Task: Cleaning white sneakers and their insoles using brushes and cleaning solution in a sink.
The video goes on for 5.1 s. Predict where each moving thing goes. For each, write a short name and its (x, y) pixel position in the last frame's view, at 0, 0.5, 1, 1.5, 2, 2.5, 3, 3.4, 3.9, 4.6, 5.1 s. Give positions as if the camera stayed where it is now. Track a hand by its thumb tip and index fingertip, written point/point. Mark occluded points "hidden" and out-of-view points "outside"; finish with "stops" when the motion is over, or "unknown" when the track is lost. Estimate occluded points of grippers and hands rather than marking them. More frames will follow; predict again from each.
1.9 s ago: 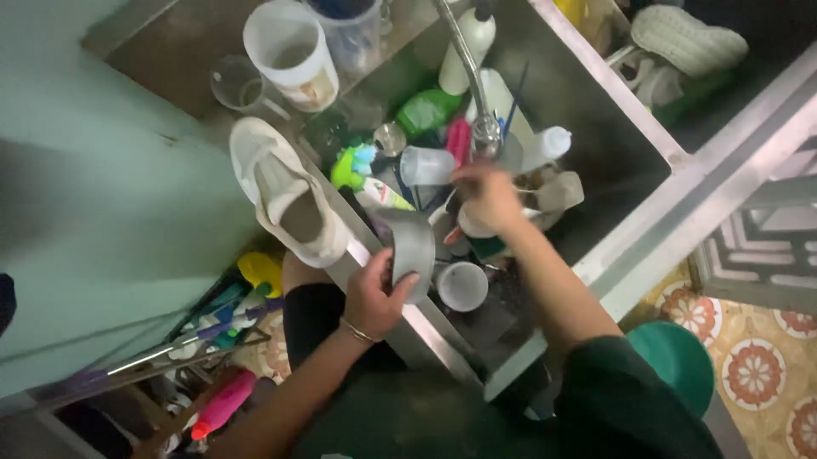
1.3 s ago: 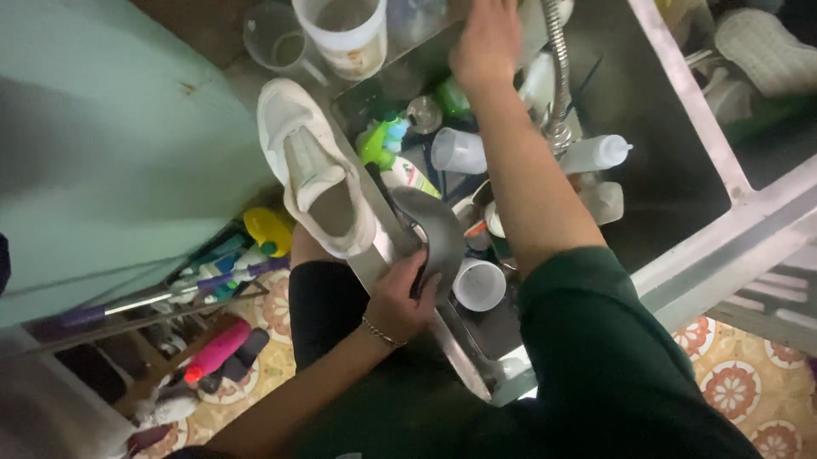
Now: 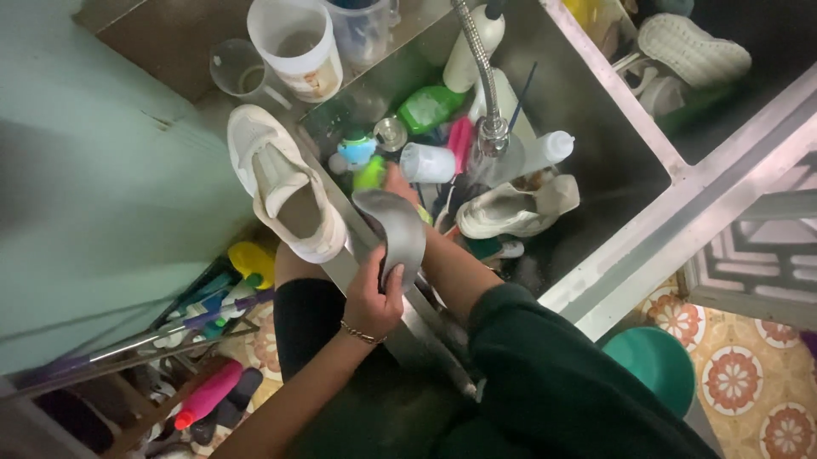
grey insole: (401, 232) (407, 240) (452, 227) (462, 255) (419, 312) (403, 320) (396, 320) (394, 320) (397, 319) (381, 315) (381, 318)
spray bottle with lime green trigger: (386, 189) (497, 243) (505, 418) (503, 426) (503, 418) (494, 404) (498, 395) (523, 366) (558, 352) (455, 248) (380, 268)
left hand: (404, 266)/(389, 247) (402, 261)/(391, 235) (452, 268)/(432, 217) (464, 288)/(446, 233) (412, 355)/(400, 293) (370, 383)/(359, 324) (353, 386)/(343, 331) (352, 385)/(344, 329) (353, 378)/(355, 333) (334, 356)/(335, 325) (349, 354)/(349, 325)
right hand: (409, 164)/(403, 164) (517, 216)/(552, 199) (461, 336)/(478, 317) (470, 342)/(483, 330) (459, 345)/(469, 349) (450, 338)/(464, 343) (463, 328)/(477, 346) (512, 294)/(525, 291) (569, 279)/(573, 274) (433, 233)/(438, 212) (318, 273)/(333, 238)

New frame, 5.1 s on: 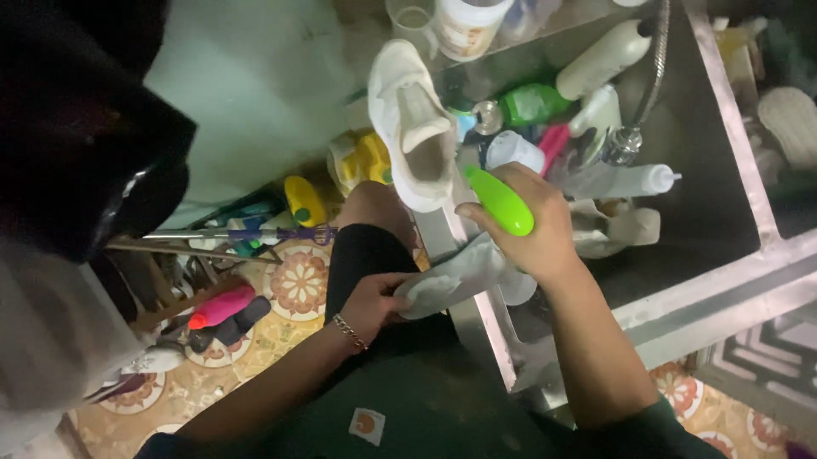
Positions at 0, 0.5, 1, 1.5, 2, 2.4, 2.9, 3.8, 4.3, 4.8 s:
grey insole: (453, 278) (450, 278) (451, 282) (453, 270) (452, 264) (442, 253) stops
spray bottle with lime green trigger: (504, 223) (509, 223) (521, 190) (507, 164) (495, 147) (514, 160) (478, 158) stops
thin dark brush: hidden hidden hidden hidden hidden hidden hidden (529, 183) (571, 152) outside
left hand: (417, 300)/(417, 275) (416, 305)/(420, 276) (418, 305)/(422, 276) (412, 287)/(423, 263) (410, 279)/(420, 260) (399, 274)/(405, 250) (393, 278)/(396, 255) (395, 268)/(400, 254) (398, 274)/(405, 254) (400, 273)/(407, 252)
right hand: (457, 207)/(481, 179) (461, 209)/(485, 191) (497, 159)/(510, 164) (478, 106)/(485, 130) (449, 90)/(465, 110) (500, 123)/(518, 114) (521, 100)/(538, 84) (488, 206)/(493, 202) (566, 147)/(559, 150) outside

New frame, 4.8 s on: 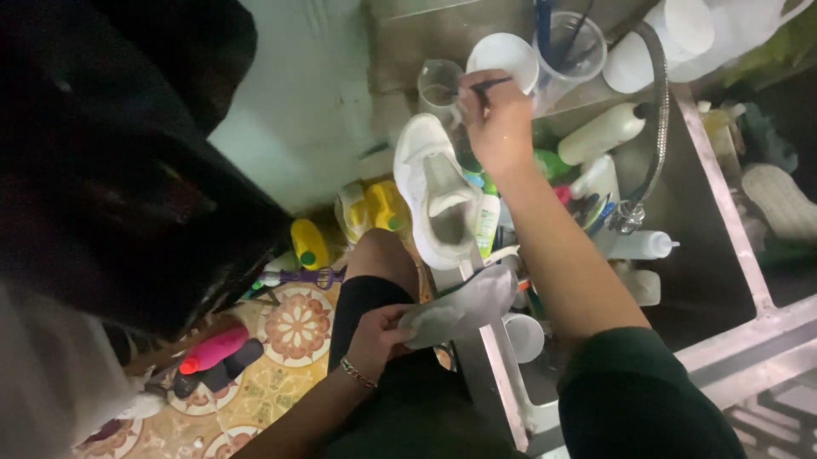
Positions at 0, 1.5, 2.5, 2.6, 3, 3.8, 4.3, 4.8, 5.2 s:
grey insole: (460, 307) (471, 306) (493, 314) (493, 316) (496, 326) (517, 345) (519, 349) (516, 342) (521, 339)
orange-handled scrub brush: (522, 287) (523, 285) (539, 331) (521, 331) (518, 343) (513, 372) (521, 366) (522, 363) (521, 357)
left hand: (419, 330)/(424, 307) (431, 336)/(427, 306) (459, 350)/(470, 319) (462, 355)/(469, 320) (468, 370)/(476, 329) (506, 369)/(513, 326) (507, 369)/(515, 324) (498, 366)/(511, 320) (502, 366)/(518, 327)
right hand: (471, 89)/(461, 84) (542, 266)/(535, 256) (552, 331)/(554, 325) (535, 341)/(539, 337) (505, 349)/(506, 342) (528, 390)/(529, 402) (536, 382)/(537, 385) (538, 386)/(542, 391) (540, 380)/(543, 392)

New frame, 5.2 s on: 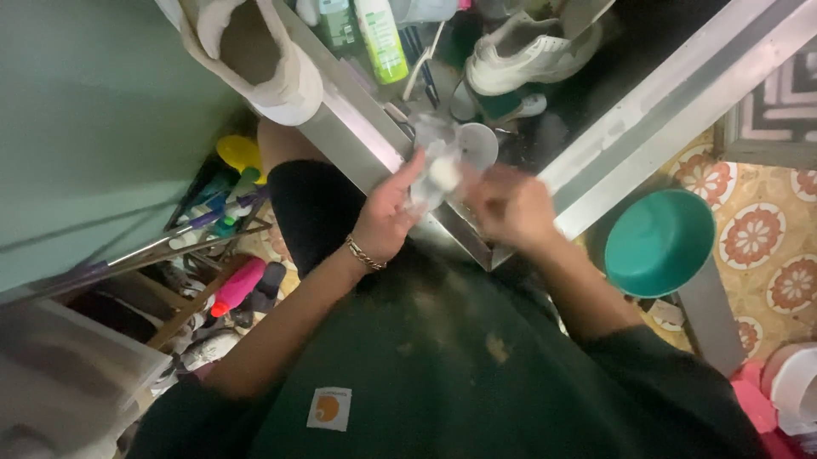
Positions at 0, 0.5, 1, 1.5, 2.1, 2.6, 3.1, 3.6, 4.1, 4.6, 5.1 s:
orange-handled scrub brush: (457, 180) (447, 181) (435, 194) (430, 205) (439, 179) (431, 202) (436, 205) (440, 203) (453, 192) (467, 179) (469, 174)
right hand: (468, 198)/(477, 208) (454, 196)/(469, 207) (446, 210)/(469, 217) (438, 211)/(428, 204) (433, 180)/(432, 186) (435, 200)/(436, 201) (442, 214)/(453, 228) (447, 212)/(449, 222) (463, 209)/(464, 207) (472, 179)/(485, 201) (469, 173)/(480, 195)

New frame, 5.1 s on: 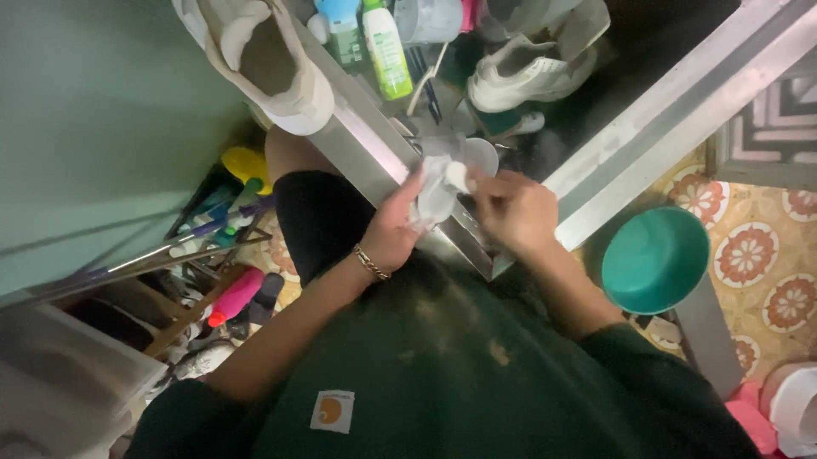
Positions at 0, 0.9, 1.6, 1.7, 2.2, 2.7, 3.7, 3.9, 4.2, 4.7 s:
grey insole: (438, 181) (428, 191) (427, 196) (428, 204) (429, 204) (434, 200) (436, 204) (430, 204) (432, 204) (435, 161)
orange-handled scrub brush: (471, 184) (432, 209) (422, 228) (448, 186) (449, 186) (457, 186) (461, 178) (442, 201) (457, 178) (497, 153)
left hand: (429, 216)/(424, 166) (419, 228)/(415, 183) (427, 235)/(423, 188) (421, 227)/(418, 183) (419, 226)/(421, 179) (428, 219)/(425, 172) (430, 224)/(423, 182) (443, 226)/(431, 186) (429, 225)/(422, 181) (438, 220)/(427, 179)
right hand: (472, 183)/(482, 205) (437, 220)/(445, 229) (423, 225)/(428, 225) (453, 190)/(446, 191) (454, 191)/(457, 196) (456, 189)/(471, 202) (464, 181)/(482, 198) (447, 207)/(465, 218) (467, 188)/(479, 198) (455, 164)/(462, 174)

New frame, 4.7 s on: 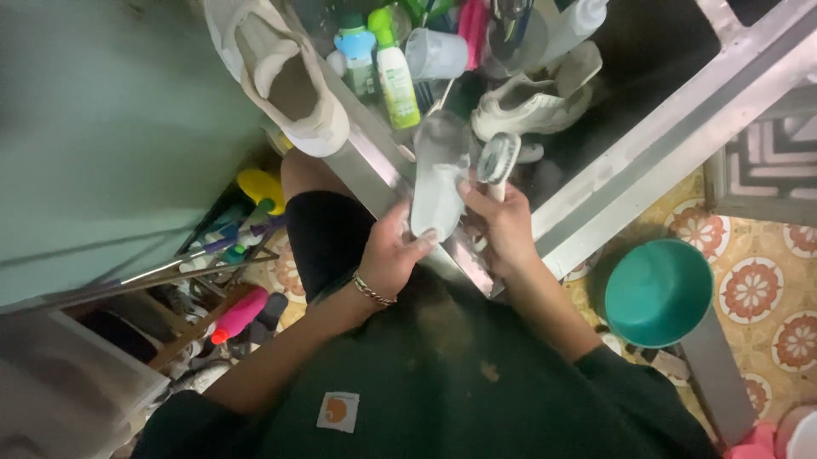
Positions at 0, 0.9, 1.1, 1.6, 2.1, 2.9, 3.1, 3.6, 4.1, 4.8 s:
grey insole: (439, 179) (401, 198) (411, 198) (443, 184) (439, 189) (440, 184) (437, 185) (437, 180) (435, 167) (436, 181)
orange-handled scrub brush: (495, 172) hidden hidden (475, 205) (476, 210) (465, 225) (458, 224) (457, 217) (451, 212) (445, 217)
left hand: (441, 233)/(431, 196) (385, 244)/(349, 207) (399, 246)/(396, 215) (438, 217)/(430, 174) (439, 226)/(426, 180) (430, 226)/(421, 178) (435, 229)/(423, 177) (431, 216)/(417, 169) (428, 212)/(421, 168) (430, 228)/(422, 183)
right hand: (457, 181)/(464, 191) (474, 200)/(472, 194) (477, 202)/(479, 198) (472, 215)/(476, 205) (478, 223)/(478, 212) (461, 231)/(461, 217) (453, 231)/(453, 220) (448, 225)/(447, 211) (445, 220)/(447, 211) (442, 223)/(442, 214)

